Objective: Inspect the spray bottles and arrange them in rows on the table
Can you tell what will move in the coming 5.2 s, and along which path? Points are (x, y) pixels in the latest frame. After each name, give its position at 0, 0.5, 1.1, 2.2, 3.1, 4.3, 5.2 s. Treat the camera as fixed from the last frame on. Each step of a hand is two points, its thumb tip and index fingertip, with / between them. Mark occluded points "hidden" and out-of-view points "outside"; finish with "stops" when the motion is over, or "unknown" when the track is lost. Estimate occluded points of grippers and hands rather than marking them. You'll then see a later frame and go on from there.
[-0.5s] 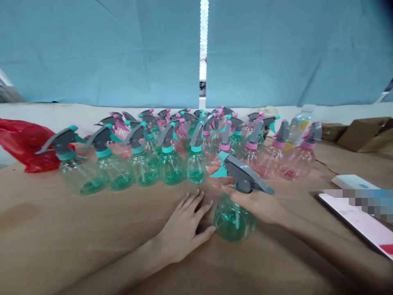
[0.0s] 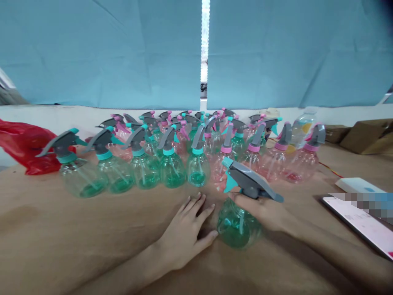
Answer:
green spray bottle with grey trigger head: (239, 216) (238, 213) (239, 214) (239, 215) (239, 215) (1, 255) (43, 187)
green spray bottle with grey trigger head: (79, 174) (79, 174) (79, 174) (79, 174) (79, 174) (79, 174) (76, 186)
right hand: (231, 193)/(232, 193) (226, 191)/(214, 191) (227, 195)/(215, 169) (229, 196)/(214, 168) (228, 191)/(216, 177) (6, 245)/(48, 189) (59, 178)/(74, 165)

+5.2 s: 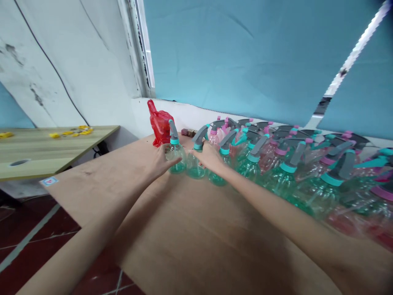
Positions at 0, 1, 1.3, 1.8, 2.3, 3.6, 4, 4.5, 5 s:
green spray bottle with grey trigger head: (196, 161) (277, 249) (371, 282) outside outside outside outside outside outside
left hand: (181, 157)/(173, 147) outside/(266, 221) outside/(339, 249) outside/(379, 242) outside/(355, 241) (361, 294)/(339, 247) (362, 293)/(342, 247) unknown
right hand: (191, 151)/(196, 144) (313, 275)/(278, 231) outside/(362, 212) outside outside outside outside outside outside

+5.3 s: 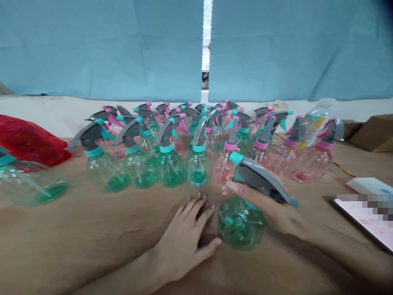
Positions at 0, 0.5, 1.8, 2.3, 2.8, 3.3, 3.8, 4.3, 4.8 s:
right hand: (232, 188)/(227, 183) (227, 189)/(218, 167) (226, 190)/(218, 164) (228, 192)/(216, 164) (235, 194)/(217, 171) (239, 194)/(232, 187) (235, 192)/(220, 182) (234, 188)/(219, 170) (233, 189)/(222, 175)

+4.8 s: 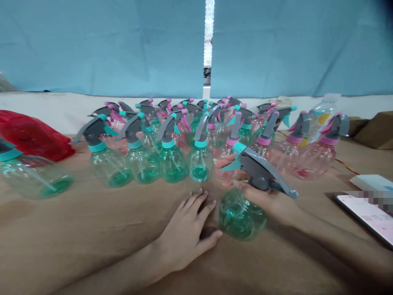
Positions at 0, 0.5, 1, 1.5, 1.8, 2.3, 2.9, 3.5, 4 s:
right hand: (234, 183)/(224, 170) (236, 183)/(221, 164) (234, 184)/(221, 164) (237, 188)/(220, 169) (239, 189)/(231, 174) (242, 190)/(238, 182) (235, 186)/(221, 166) (237, 186)/(224, 174) (236, 186)/(224, 171)

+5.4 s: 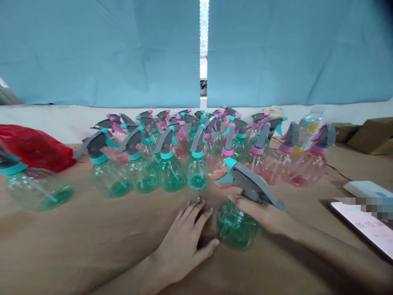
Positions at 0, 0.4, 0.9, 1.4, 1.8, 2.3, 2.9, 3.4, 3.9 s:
green spray bottle with grey trigger head: hidden (224, 218) (139, 245) (64, 223) (68, 205) (76, 193) (75, 187) (74, 180) (74, 180)
green spray bottle with grey trigger head: (109, 174) (109, 174) (109, 174) (109, 174) (109, 174) (109, 174) (109, 174) (107, 180) (108, 182)
left hand: (214, 242)/(212, 211) (219, 255)/(212, 204) (150, 274)/(131, 222) (61, 245)/(45, 214) (49, 225)/(45, 194) (32, 206)/(45, 187) (38, 208)/(44, 188) (98, 189)/(90, 179) (108, 184)/(91, 180)

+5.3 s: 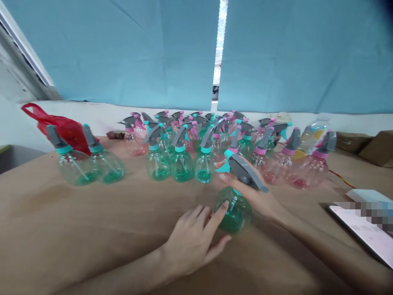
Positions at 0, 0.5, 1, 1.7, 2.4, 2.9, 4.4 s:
left hand: (228, 236)/(226, 205) (209, 220)/(212, 203) (209, 219)/(211, 203) stops

